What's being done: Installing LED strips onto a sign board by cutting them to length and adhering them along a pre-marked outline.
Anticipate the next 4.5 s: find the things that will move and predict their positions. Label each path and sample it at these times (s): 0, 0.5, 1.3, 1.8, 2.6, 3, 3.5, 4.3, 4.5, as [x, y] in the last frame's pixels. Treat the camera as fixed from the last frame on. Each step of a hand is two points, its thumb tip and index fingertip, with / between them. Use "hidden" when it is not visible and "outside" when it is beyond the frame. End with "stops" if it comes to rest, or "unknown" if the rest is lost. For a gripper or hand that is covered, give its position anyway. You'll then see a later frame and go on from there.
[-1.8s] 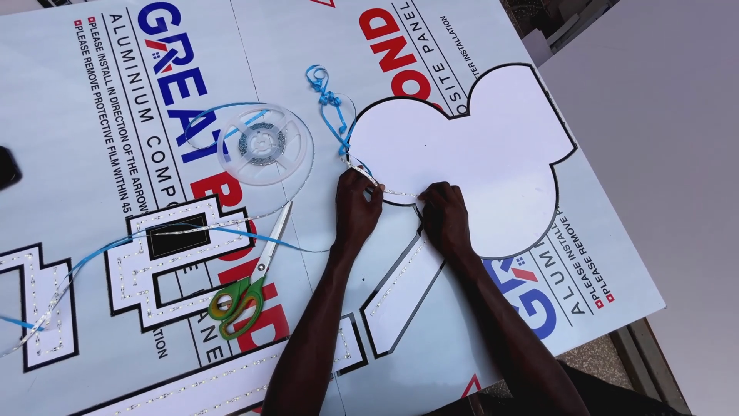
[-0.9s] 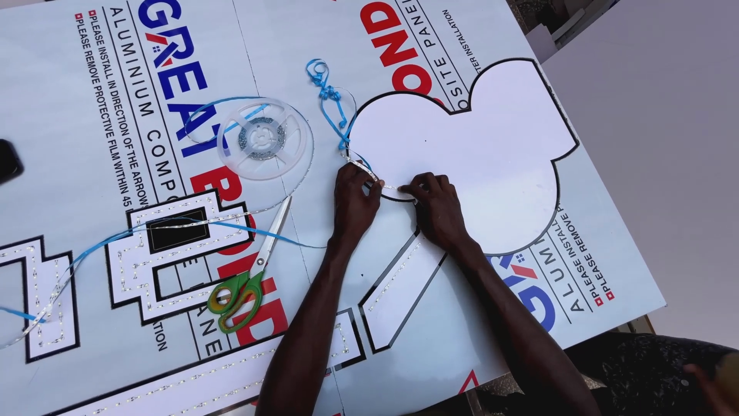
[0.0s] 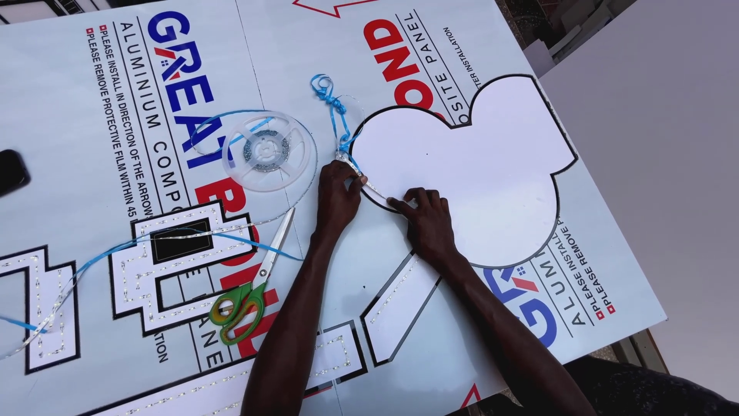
white LED strip: [361, 179] [360, 178] [363, 179] [363, 177] [361, 171] [362, 172] [358, 162] [371, 169] [371, 178]
left hand: [363, 176]/[361, 182] [366, 175]/[363, 180] [366, 176]/[363, 183] [368, 178]/[364, 183] [367, 175]/[363, 181] [364, 167]/[361, 168] [356, 153]/[356, 154] [350, 149]/[350, 146] [352, 154]/[351, 152]
right hand: [415, 216]/[391, 203] [413, 214]/[390, 204] [410, 216]/[383, 198] [409, 219]/[388, 202] [391, 232]/[384, 241] [390, 211]/[376, 197] [405, 201]/[395, 186] [423, 210]/[413, 202] [414, 203]/[408, 197]

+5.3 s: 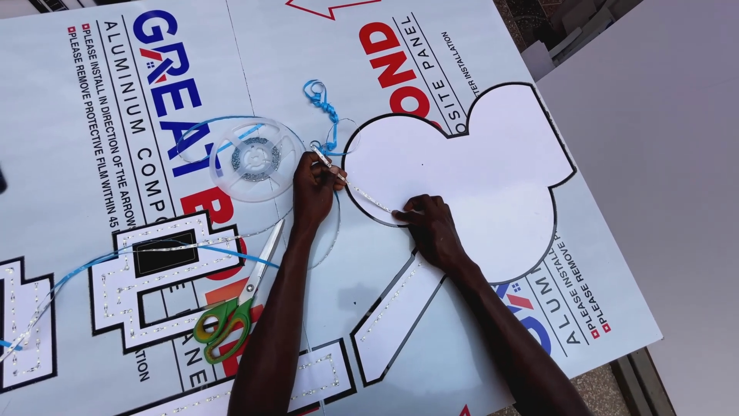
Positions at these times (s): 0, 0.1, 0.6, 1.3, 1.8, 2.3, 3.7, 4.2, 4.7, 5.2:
white LED strip: [343, 181] [343, 182] [345, 178] [342, 172] [346, 172] [352, 167] [357, 159] [353, 156] [357, 150] [355, 144]
left hand: [334, 166]/[330, 162] [334, 167]/[330, 162] [338, 164]/[333, 159] [339, 162]/[334, 160] [341, 161]/[336, 157] [351, 157]/[346, 152] [359, 150]/[356, 142] [353, 143]/[350, 136] [360, 144]/[358, 136] [357, 126]/[355, 111]
right hand: [412, 224]/[395, 218] [411, 224]/[395, 216] [411, 226]/[387, 212] [407, 221]/[380, 204] [404, 220]/[376, 204] [396, 214]/[367, 197] [367, 203]/[357, 187] [368, 197]/[357, 183] [364, 187]/[357, 172] [364, 167]/[358, 159]

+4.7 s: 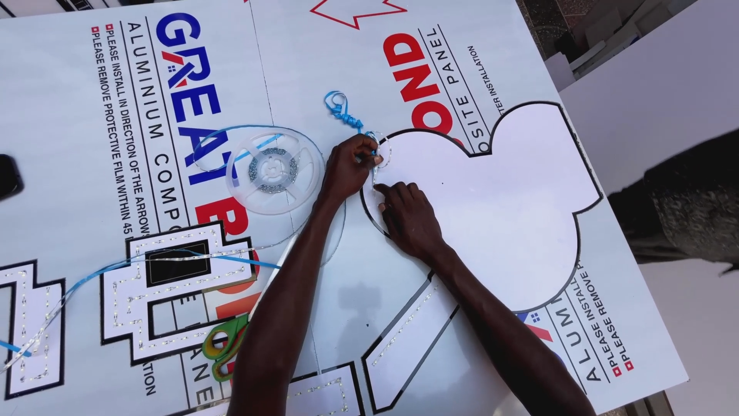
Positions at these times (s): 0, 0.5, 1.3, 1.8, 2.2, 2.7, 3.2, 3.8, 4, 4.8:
white LED strip: [376, 165] [374, 159] [344, 186] [357, 145] [365, 145] [374, 148] [378, 151] stops
blue backing tape: [352, 122] [344, 114] [33, 219] [299, 202] stops
left hand: [379, 159]/[378, 150] [378, 141]/[377, 126] outside [364, 234]/[365, 217] [381, 208]/[376, 190] [378, 190]/[374, 175] [380, 189]/[378, 171] [384, 186]/[381, 170] [384, 190]/[382, 178] [354, 178]/[351, 176]
right hand: [382, 204]/[375, 188] [382, 183]/[376, 174] [368, 189]/[368, 191] [370, 163]/[383, 161] [370, 163]/[382, 161] [375, 166]/[379, 155] [377, 154]/[384, 151] [378, 150]/[389, 150] [379, 151]/[390, 150] [389, 147]/[384, 145]

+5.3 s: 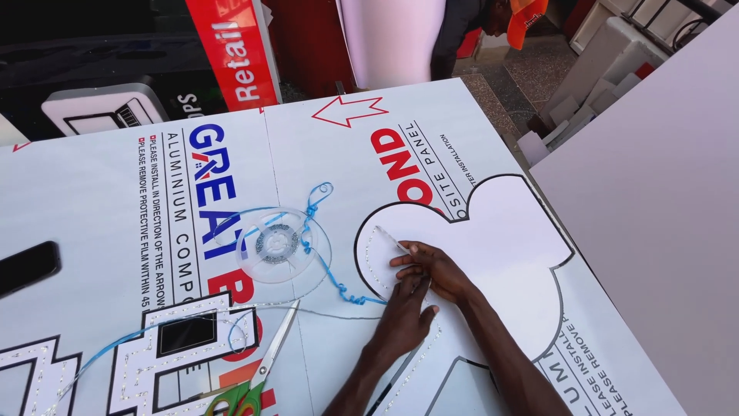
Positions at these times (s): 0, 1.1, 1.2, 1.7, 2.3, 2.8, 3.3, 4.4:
white LED strip: [393, 240] [379, 223] [372, 219] [370, 231] [382, 229] [377, 218] [380, 219] [388, 229]
blue backing tape: [337, 283] [405, 237] [445, 247] [388, 247] [365, 262] [399, 257] stops
left hand: [436, 308]/[430, 274] [384, 260]/[389, 252] [378, 247]/[384, 239] [357, 251]/[356, 253] [326, 252]/[340, 245] [366, 227]/[372, 211] [366, 226]/[377, 222] [373, 229]/[376, 230]
right hand: [409, 248]/[398, 246] [417, 241]/[415, 222] [385, 232]/[383, 200] [414, 252]/[410, 248] [444, 238]/[440, 222] [374, 229]/[380, 203] [386, 213]/[380, 209] [411, 250]/[410, 245]

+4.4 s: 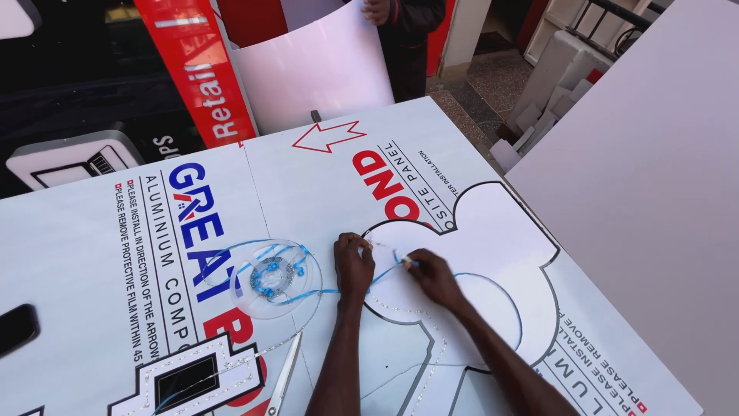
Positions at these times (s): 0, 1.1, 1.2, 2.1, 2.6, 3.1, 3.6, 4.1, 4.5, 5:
white LED strip: [381, 247] [374, 242] [372, 242] [369, 240] [388, 233] [394, 230] [394, 229] [404, 231] stops
left hand: [366, 248]/[369, 249] [363, 246]/[369, 246] [364, 247]/[368, 246] [368, 260]/[372, 247] [390, 252]/[377, 236] [404, 258]/[392, 241] [407, 258]/[399, 238] [411, 250]/[394, 231] [415, 247]/[398, 232] [415, 250]/[405, 234]
right hand: [405, 265]/[404, 260] [384, 238]/[382, 234] [380, 236]/[383, 236] [375, 236]/[381, 241] [393, 228]/[403, 229] [400, 224]/[402, 231] [397, 228]/[402, 234] [409, 228]/[415, 237] stops

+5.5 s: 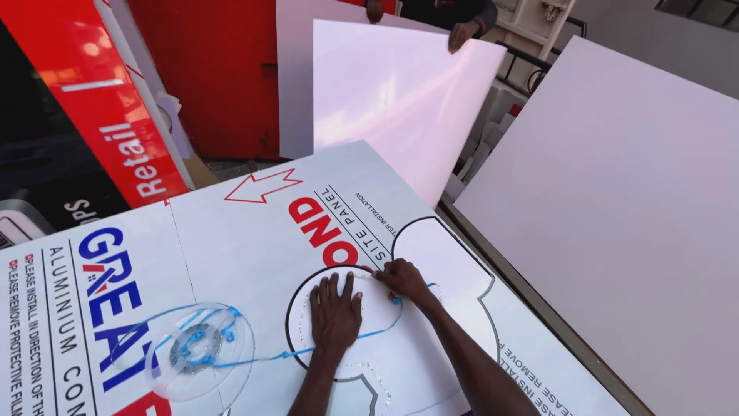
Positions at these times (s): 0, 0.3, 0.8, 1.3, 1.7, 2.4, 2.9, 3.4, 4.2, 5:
white LED strip: [366, 275] [367, 278] [382, 281] [394, 285] [372, 276] [371, 281] [374, 286] [381, 289] [389, 284] [390, 276]
left hand: [358, 293]/[348, 273] [355, 288]/[349, 274] [361, 288]/[357, 274] [367, 292]/[353, 269] [361, 289]/[352, 271] [361, 287]/[352, 274] [370, 291]/[370, 274] [377, 298]/[372, 282] [379, 302]/[382, 290] [383, 285]/[375, 276]
right hand: [371, 272]/[386, 282] [376, 276]/[383, 288] [400, 283]/[402, 294] [453, 282]/[464, 261] [390, 283]/[390, 284] [391, 285]/[379, 283] [388, 286]/[377, 287] [392, 289]/[397, 294] [402, 277]/[403, 279] [404, 275]/[406, 275]

